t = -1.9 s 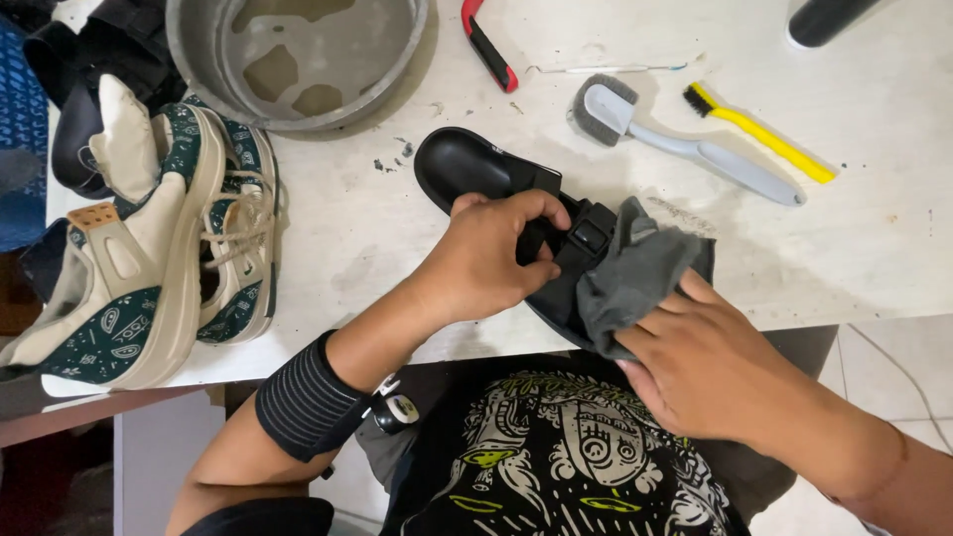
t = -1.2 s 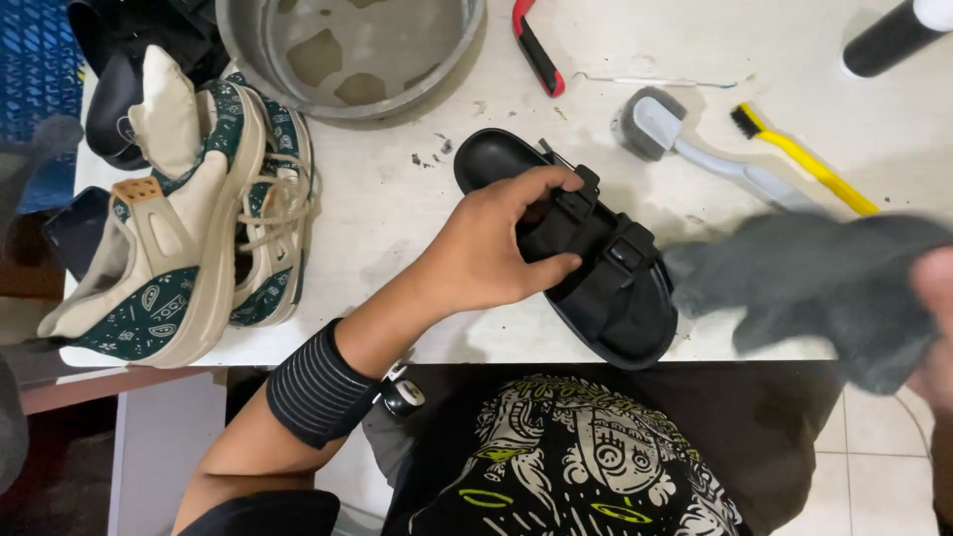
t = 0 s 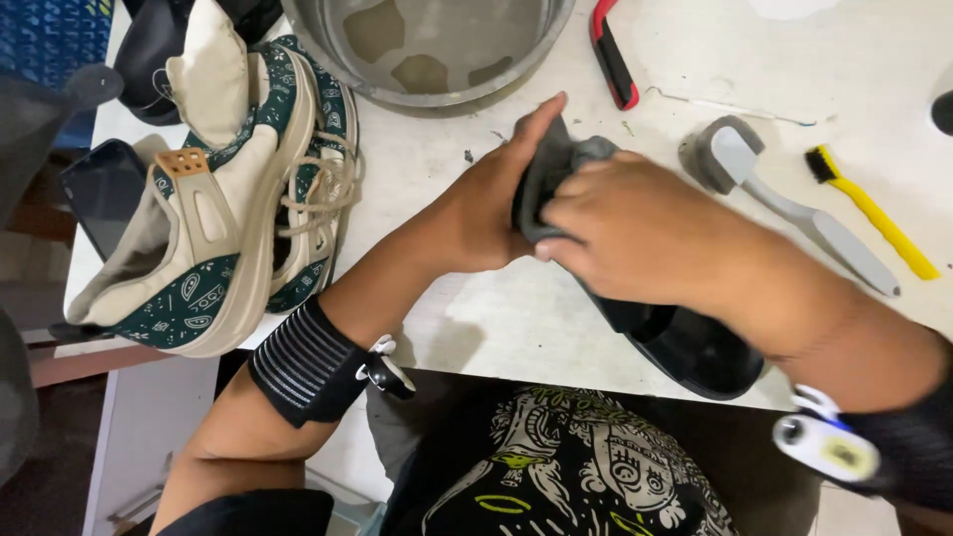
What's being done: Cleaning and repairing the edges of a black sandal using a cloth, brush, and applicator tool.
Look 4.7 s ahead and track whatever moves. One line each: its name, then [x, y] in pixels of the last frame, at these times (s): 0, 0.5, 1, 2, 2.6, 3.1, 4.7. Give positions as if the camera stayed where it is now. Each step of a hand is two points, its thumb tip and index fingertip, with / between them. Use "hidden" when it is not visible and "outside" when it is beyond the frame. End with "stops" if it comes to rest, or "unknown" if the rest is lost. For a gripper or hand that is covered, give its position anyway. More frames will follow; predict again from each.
black buckled sandal: [637, 305] [631, 315] [639, 271] [654, 272] [694, 253] [700, 262] [652, 287]
grey cloth: [554, 171] [562, 164] [933, 182] outside outside outside hidden
left hand: [563, 247]/[556, 97] [539, 225]/[559, 92] [544, 252]/[576, 178] [570, 266]/[610, 261] [608, 247]/[598, 221] [596, 242]/[601, 243] [608, 366]/[597, 338]
right hand: [539, 249]/[576, 250] [534, 242]/[550, 242] [944, 165]/[926, 168] [922, 282]/outside [768, 339]/[793, 295] [836, 326]/[822, 299] unknown

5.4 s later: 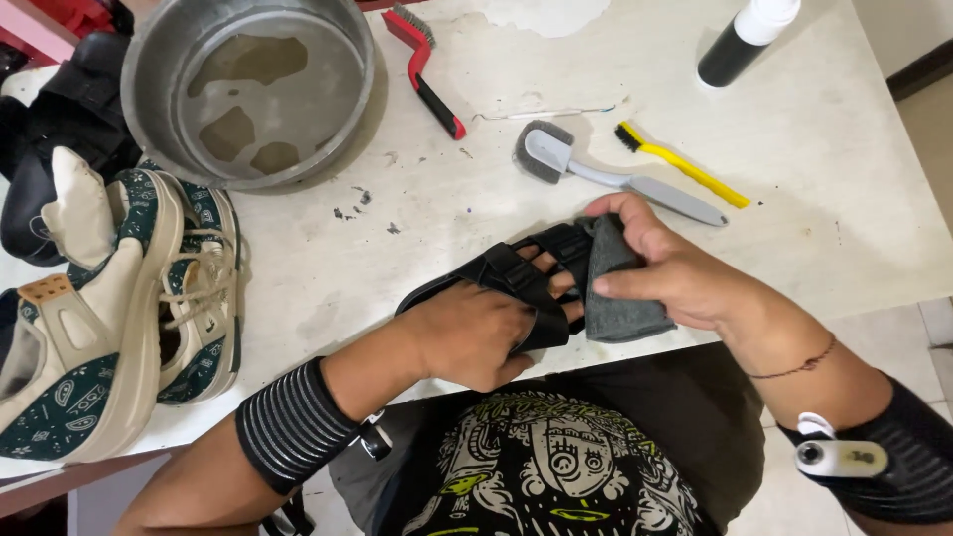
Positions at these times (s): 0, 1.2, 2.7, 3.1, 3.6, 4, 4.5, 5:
black buckled sandal: [521, 283] [515, 281] [510, 265] [466, 204] [454, 197] [451, 197] [472, 202] [478, 205]
grey cloth: [619, 283] [628, 207] [871, 163] [804, 165] stops
light grey scrubbing brush: [618, 180] [618, 180] [618, 180] [618, 180] [609, 142] [589, 104] [580, 127] [572, 152]
thin white applicator tool with blue tip: [545, 113] [545, 113] [545, 113] [545, 113] [545, 113] [545, 113] [591, 84] [648, 47]
left hand: [530, 364]/[506, 344] [503, 280]/[551, 249] [493, 290]/[540, 242] [448, 236]/[459, 174] [448, 214]/[456, 153] [444, 213]/[456, 154] [489, 227]/[490, 156] [492, 226]/[499, 157]
right hand: [599, 296]/[589, 220] [626, 286]/[610, 241] [898, 151]/[904, 128] [627, 211]/[621, 172] [659, 162]/[634, 153] [619, 133]/[598, 122] [544, 109]/[547, 114] [689, 28]/[684, 31]

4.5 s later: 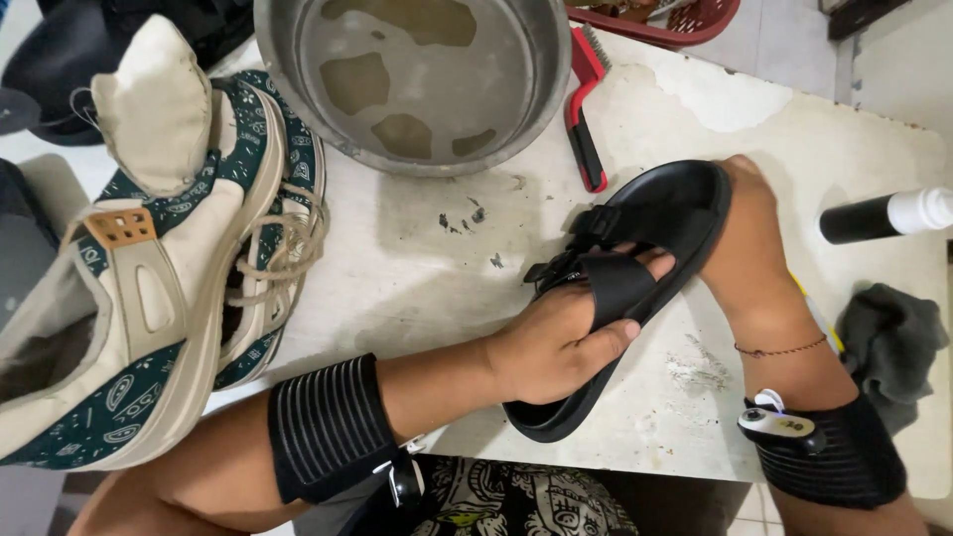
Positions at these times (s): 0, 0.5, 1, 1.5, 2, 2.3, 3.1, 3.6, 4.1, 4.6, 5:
black buckled sandal: [622, 290] [623, 294] [622, 291] [622, 289] [625, 290] [622, 288] [634, 280] [640, 279] stops
thin white applicator tool with blue tip: [775, 215] [854, 216] [791, 367] [724, 395] [716, 400] [721, 422] [653, 482] [641, 477] [613, 477] [631, 473] [669, 486]
left hand: [633, 326]/[663, 255] [635, 324]/[670, 258] [637, 323]/[673, 261] [638, 322]/[672, 256] [639, 324]/[672, 257] [639, 324]/[671, 257] [654, 322]/[682, 255] [659, 317]/[685, 253] [661, 320]/[686, 253] [663, 324]/[686, 255] [657, 325]/[681, 265]
right hand: [689, 206]/[690, 212] [895, 215]/[889, 216] [778, 366]/[805, 355] [695, 396]/[716, 390] [687, 399]/[718, 399] [692, 413]/[730, 417] [663, 497]/[621, 476] [660, 509]/[639, 490] [623, 509]/[606, 485] [645, 514]/[624, 484] [682, 502]/[635, 479]

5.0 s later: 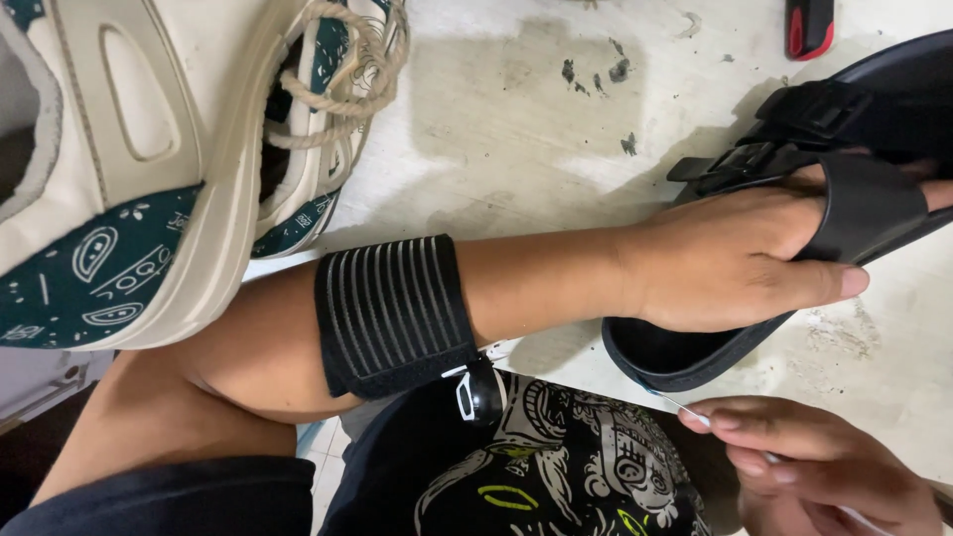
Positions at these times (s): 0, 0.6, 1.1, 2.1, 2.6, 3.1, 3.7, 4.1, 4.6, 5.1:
black buckled sandal: [852, 208] [839, 217] outside hidden hidden hidden hidden hidden hidden hidden
thin white applicator tool with blue tip: [774, 462] [839, 460] [918, 439] hidden hidden hidden hidden hidden hidden hidden
left hand: [857, 277]/[921, 195] [847, 280]/outside outside unknown
right hand: [780, 479]/[726, 441] [802, 462]/[838, 467] [768, 428]/[952, 384] unknown

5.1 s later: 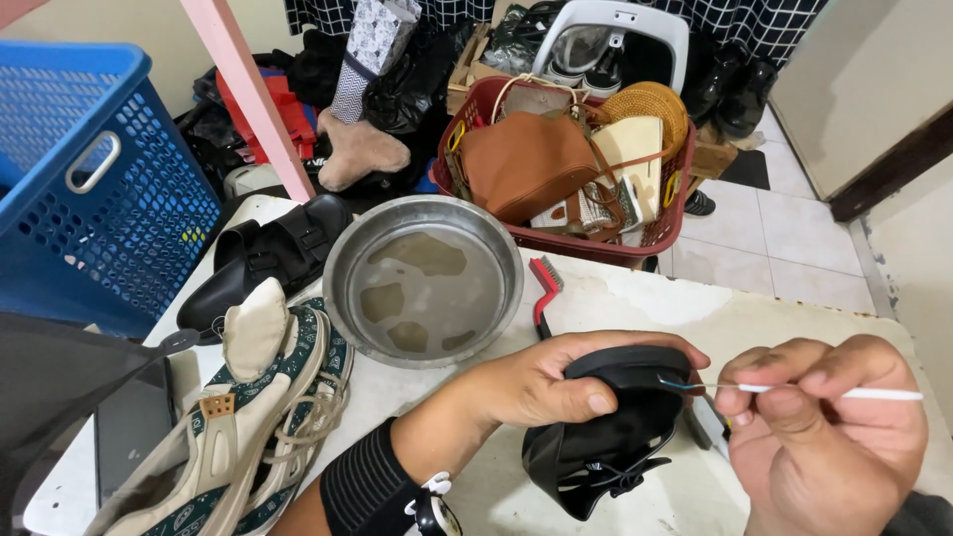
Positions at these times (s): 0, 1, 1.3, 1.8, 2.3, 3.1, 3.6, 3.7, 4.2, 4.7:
thin white applicator tool with blue tip: [804, 390] [807, 394] [784, 389] [807, 383] [790, 382] [805, 385] [813, 397] [800, 394] [782, 387] [804, 385]
right hand: [774, 400]/[811, 391] [775, 400]/[816, 393] [749, 396]/[786, 389] [774, 385]/[813, 379] [762, 385]/[806, 383] [775, 390]/[811, 383] [778, 401]/[817, 395] [767, 398]/[807, 394] [758, 394]/[789, 387] [773, 390]/[811, 383]

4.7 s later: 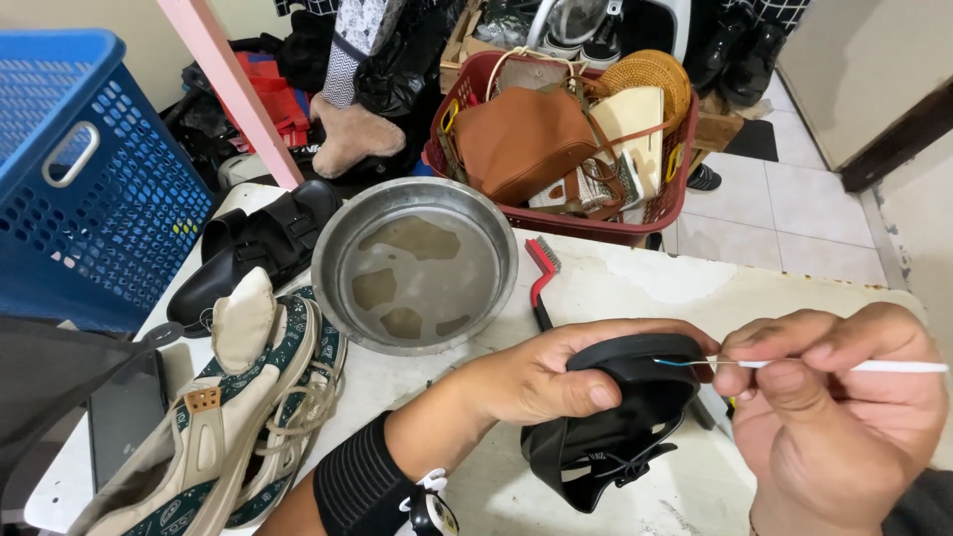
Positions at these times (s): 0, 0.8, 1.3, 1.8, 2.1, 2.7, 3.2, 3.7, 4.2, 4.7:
black buckled sandal: [610, 420] [619, 422] [620, 408] [621, 412] [621, 413] [614, 394] [594, 386] [544, 395] [568, 392] [596, 407]
thin white applicator tool with blue tip: [812, 365] [809, 373] [803, 409] [812, 394] [823, 377] [840, 329] [878, 355] [908, 477] [843, 478] [781, 419]
left hand: [611, 391]/[699, 339] [621, 426]/[700, 326] [638, 434]/[691, 299] [639, 438]/[696, 304] [634, 441]/[696, 308] [617, 414]/[671, 298] [553, 327]/[640, 254] [512, 268]/[561, 277] [536, 279]/[568, 283] [573, 302]/[586, 300]
right hand: [778, 371]/[820, 363] [776, 381]/[815, 369] [729, 403]/[778, 411] [750, 396]/[799, 389] [787, 383]/[833, 375] [807, 330]/[846, 330] [877, 348]/[901, 336] [842, 468]/[811, 431] [788, 457]/[780, 418] [736, 422]/[736, 346]

